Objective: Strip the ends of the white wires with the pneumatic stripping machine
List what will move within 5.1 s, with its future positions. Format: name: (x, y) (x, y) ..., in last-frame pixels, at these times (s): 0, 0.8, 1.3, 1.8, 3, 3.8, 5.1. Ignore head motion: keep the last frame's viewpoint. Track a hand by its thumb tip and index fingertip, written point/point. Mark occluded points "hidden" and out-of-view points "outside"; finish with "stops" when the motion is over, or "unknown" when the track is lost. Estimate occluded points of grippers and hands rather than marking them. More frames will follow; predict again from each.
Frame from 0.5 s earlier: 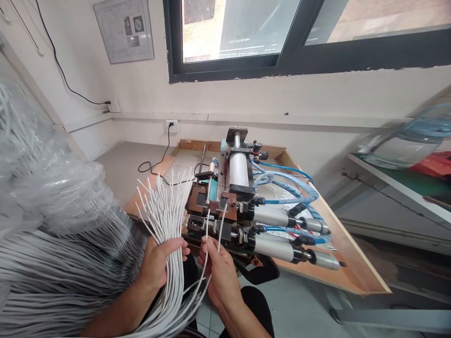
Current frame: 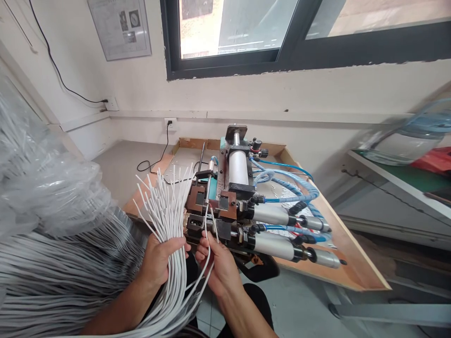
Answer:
bundle of white wires: (174, 246) (176, 258) (175, 254) (175, 251) (175, 268) (172, 275) (165, 241)
single white wire: (217, 239) (216, 253) (207, 254) (203, 253) hidden hidden hidden
single white wire: (209, 246) (212, 252) (199, 248) (197, 245) hidden hidden hidden
single white wire: hidden hidden hidden hidden (213, 274) (216, 297) (204, 241)
left hand: (185, 238)/(184, 234) (191, 259)/(191, 251) (188, 250)/(190, 244) (191, 247)/(190, 240) (194, 277)/(195, 272) (191, 280)/(191, 275) (176, 230)/(174, 227)
right hand: (207, 230)/(204, 234) (196, 245)/(188, 249) (193, 251)/(184, 242) (191, 256)/(183, 249) (198, 264)/(205, 286) (223, 266)/(221, 283) (204, 234)/(199, 237)

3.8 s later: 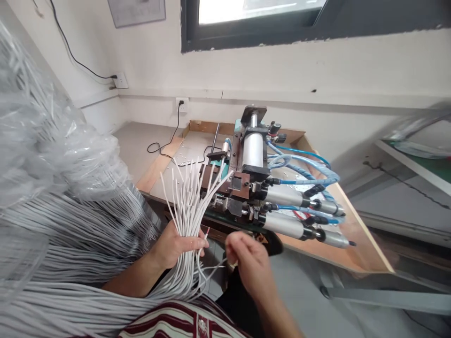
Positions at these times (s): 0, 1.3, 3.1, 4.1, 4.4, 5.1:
bundle of white wires: (187, 238) (180, 211) (204, 266) (179, 215) (189, 204) (189, 205)
single white wire: (227, 258) (216, 214) (289, 324) (214, 221) (218, 211) (214, 221)
left hand: (205, 243)/(205, 240) (190, 201)/(188, 200) (233, 256)/(231, 253) (191, 205)/(189, 203) (199, 196)/(196, 195) (201, 197)/(201, 198)
right hand: (235, 234)/(232, 248) (217, 208)/(211, 211) (323, 281)/(306, 299) (216, 220)/(212, 215) (221, 209)/(218, 209) (215, 218)/(211, 219)

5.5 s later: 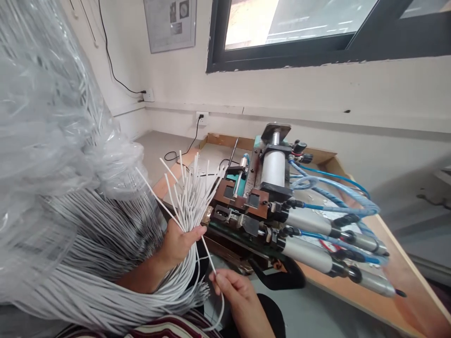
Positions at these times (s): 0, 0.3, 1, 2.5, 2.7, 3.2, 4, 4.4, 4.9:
bundle of white wires: (189, 233) (185, 235) (198, 236) (199, 239) (200, 238) (200, 242) stops
single white wire: (214, 272) (224, 319) hidden hidden hidden hidden hidden hidden hidden
single white wire: hidden hidden (228, 235) (245, 255) (246, 256) (241, 255) hidden hidden hidden
left hand: (205, 228)/(202, 232) (199, 230)/(199, 231) (212, 231)/(209, 227) (212, 237)/(209, 229) (212, 237)/(209, 230) (212, 240)/(209, 233) (213, 244)/(211, 241) (213, 242)/(210, 234) (213, 240)/(210, 237)
right hand: (218, 272)/(213, 284) (225, 316)/outside (230, 231)/(223, 233) (229, 241)/(223, 243) (230, 242)/(224, 246) (225, 241)/(220, 252) (228, 233)/(220, 230) (230, 235)/(222, 237) (216, 265)/(219, 277)

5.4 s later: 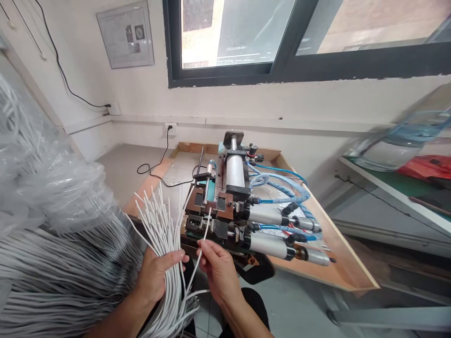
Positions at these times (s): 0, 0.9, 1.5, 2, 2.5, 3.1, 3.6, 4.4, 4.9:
bundle of white wires: (171, 260) hidden hidden (182, 273) (174, 263) (175, 263) (176, 267) stops
single white wire: (203, 244) (207, 284) hidden hidden hidden hidden hidden hidden hidden
single white wire: hidden hidden hidden hidden (203, 255) (205, 263) (202, 281) hidden hidden
right hand: (201, 242)/(197, 244) (208, 297)/(208, 304) unknown

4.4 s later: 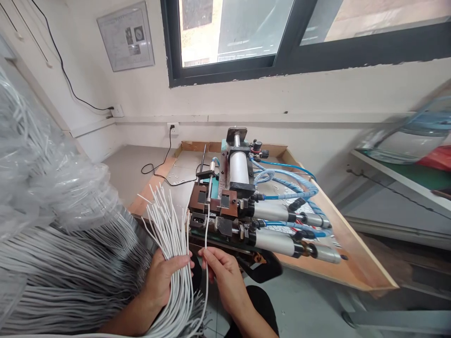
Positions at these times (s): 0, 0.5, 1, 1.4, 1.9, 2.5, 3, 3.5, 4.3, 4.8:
bundle of white wires: (179, 263) (177, 263) (182, 253) (181, 243) (182, 244) (181, 240) (181, 242) (181, 239) (180, 248) (181, 250)
single white wire: hidden hidden (194, 248) (207, 241) (208, 245) (224, 250) (224, 252) (223, 248) (234, 286) (238, 292)
single white wire: hidden hidden hidden hidden (192, 226) (207, 244) (218, 249) (221, 245) (231, 284) (235, 290)
single white wire: hidden hidden hidden hidden hidden hidden (207, 238) (206, 240) (229, 284) (233, 289)
left hand: (189, 258)/(187, 253) (189, 257)/(185, 253) (193, 247)/(191, 238) (190, 236)/(190, 233) (194, 236)/(191, 228) (192, 232)/(188, 231) (192, 234)/(189, 232) (191, 230)/(188, 228) (192, 241)/(187, 236) (193, 244)/(188, 240)
right hand: (204, 250)/(198, 258) (206, 244)/(201, 254) (196, 257)/(189, 256) (207, 241)/(202, 250) (196, 246)/(192, 251) (207, 245)/(205, 256) (202, 245)/(197, 251) (204, 238)/(201, 251) (205, 282)/(200, 284) (212, 283)/(206, 291)

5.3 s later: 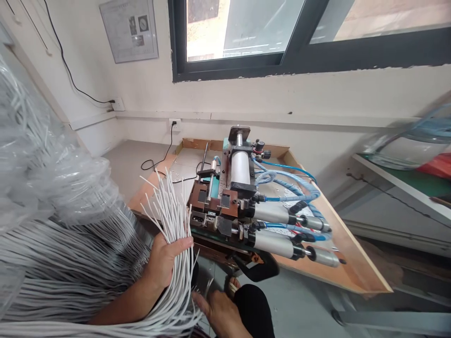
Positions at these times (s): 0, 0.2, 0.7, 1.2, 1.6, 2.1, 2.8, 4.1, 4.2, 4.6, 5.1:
bundle of white wires: (181, 247) (186, 248) (179, 241) (178, 239) (180, 237) (182, 232) (181, 250) (179, 250) (179, 250) (180, 252) (184, 257)
single white wire: hidden (198, 239) (209, 236) (206, 238) (218, 245) (223, 240) (225, 247) (231, 266) (231, 268) (230, 266) hidden
single white wire: hidden hidden hidden (189, 224) (203, 238) (207, 234) (222, 246) (228, 265) (229, 266) (227, 264) hidden
single white wire: hidden hidden hidden hidden hidden hidden (209, 242) (226, 266) (227, 267) (225, 266) hidden
left hand: (192, 240)/(189, 234) (198, 243)/(197, 237) (191, 233)/(188, 229) (191, 231)/(188, 226) (192, 229)/(189, 221) (194, 223)/(191, 217) (194, 244)/(191, 235) (193, 243)/(187, 238) (193, 244)/(187, 238) (193, 246)/(187, 240) (200, 254)/(197, 245)
right hand: (198, 287)/(206, 301) (205, 247)/(199, 248) (206, 233)/(201, 240) (205, 230)/(198, 237) (201, 238)/(195, 242) (207, 232)/(202, 237) (208, 236)/(204, 242) (206, 257)/(204, 268) (206, 259)/(205, 271) (206, 257)/(204, 266) (202, 245)/(197, 244)

